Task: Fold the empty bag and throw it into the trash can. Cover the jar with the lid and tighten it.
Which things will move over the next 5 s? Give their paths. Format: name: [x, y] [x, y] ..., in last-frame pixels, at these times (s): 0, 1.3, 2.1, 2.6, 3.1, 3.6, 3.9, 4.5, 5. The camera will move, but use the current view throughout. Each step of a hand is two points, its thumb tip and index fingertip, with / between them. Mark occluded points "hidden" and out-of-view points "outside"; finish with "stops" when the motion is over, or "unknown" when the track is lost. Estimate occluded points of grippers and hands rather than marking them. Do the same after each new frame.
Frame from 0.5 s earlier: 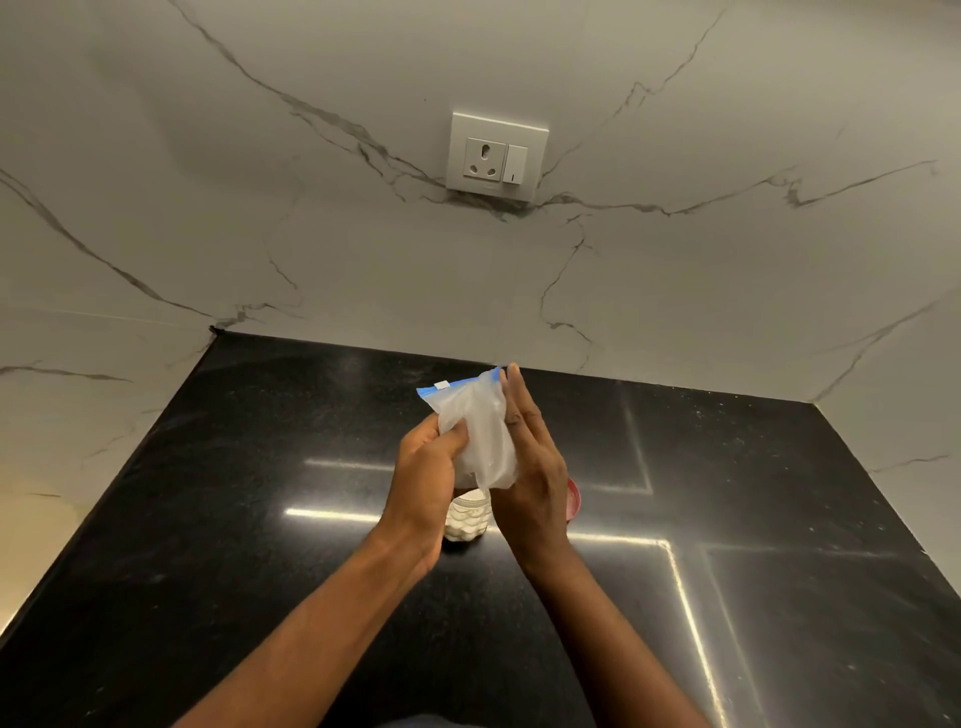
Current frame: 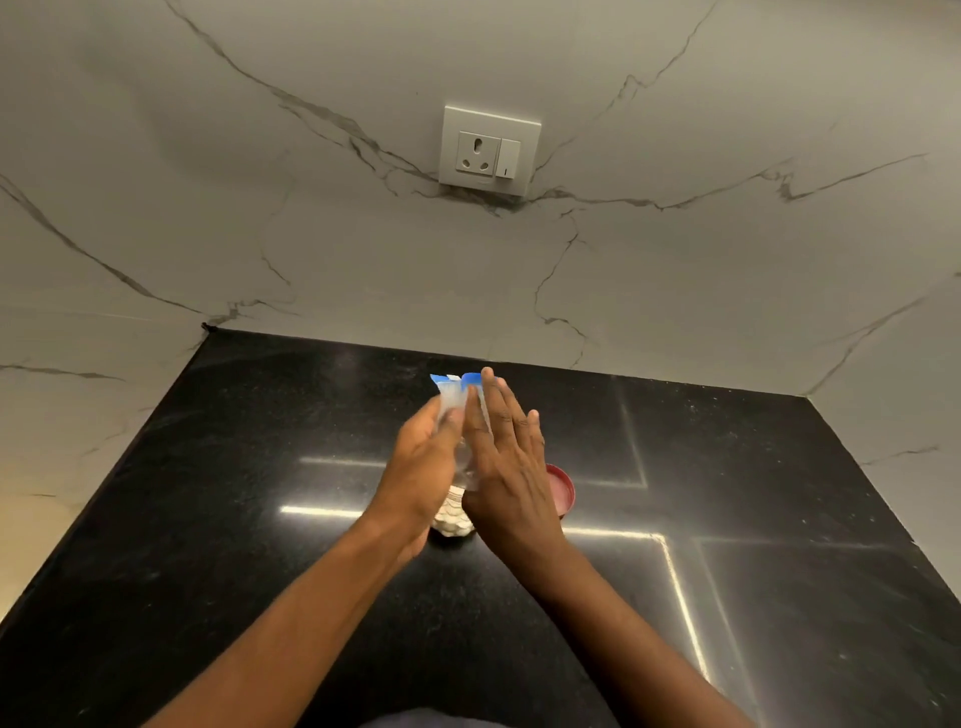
translucent zip bag with blue seal: [461, 413] [448, 459] outside outside [86, 720] outside outside outside hidden
red jar lid: [557, 491] [557, 491] [557, 491] [557, 491] [557, 491] [557, 491] [557, 491] [557, 491] [534, 489]
left hand: [456, 406]/[481, 388] [438, 471]/[432, 453] outside outside outside outside outside [204, 617]/[194, 547] [498, 529]/[438, 432]
right hand: [468, 461]/[475, 387] [460, 475]/[451, 456] outside outside outside outside outside [344, 611]/[373, 575] [531, 526]/[522, 457]

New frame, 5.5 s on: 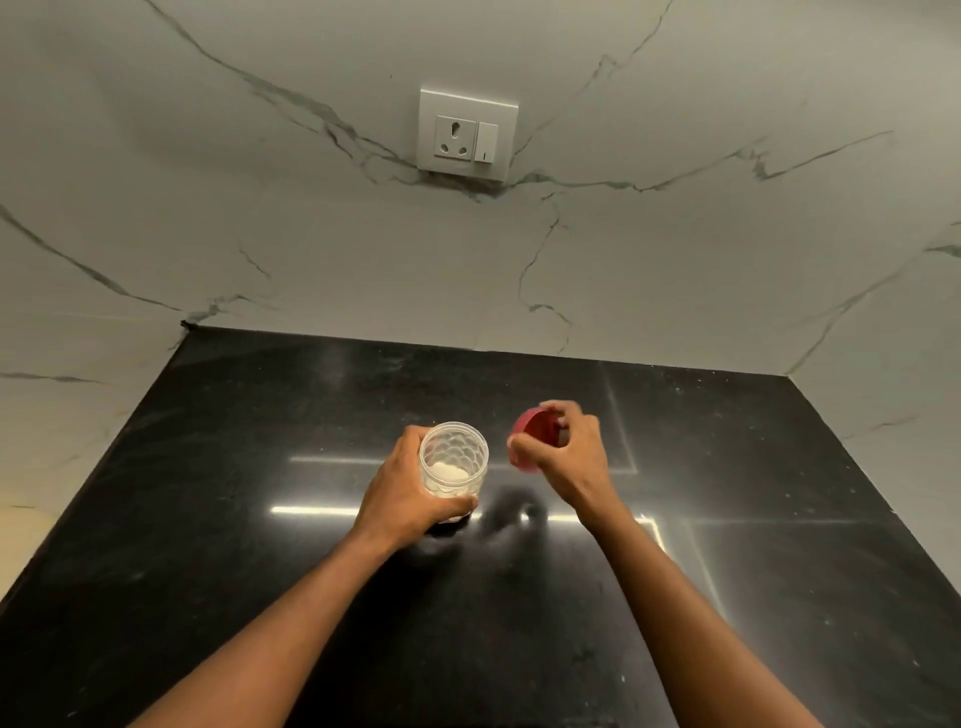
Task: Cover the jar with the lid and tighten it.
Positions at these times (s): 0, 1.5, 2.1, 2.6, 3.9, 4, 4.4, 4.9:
red jar lid: [536, 435] [443, 450] [444, 454] [451, 453] [450, 457] [447, 450] [446, 457] [440, 454]
right hand: [512, 442]/[540, 406] [435, 482]/[422, 426] [448, 482]/[415, 423] [445, 415]/[482, 426] [452, 484]/[421, 424] [438, 482]/[440, 425] [407, 436]/[481, 449] [438, 484]/[423, 421]

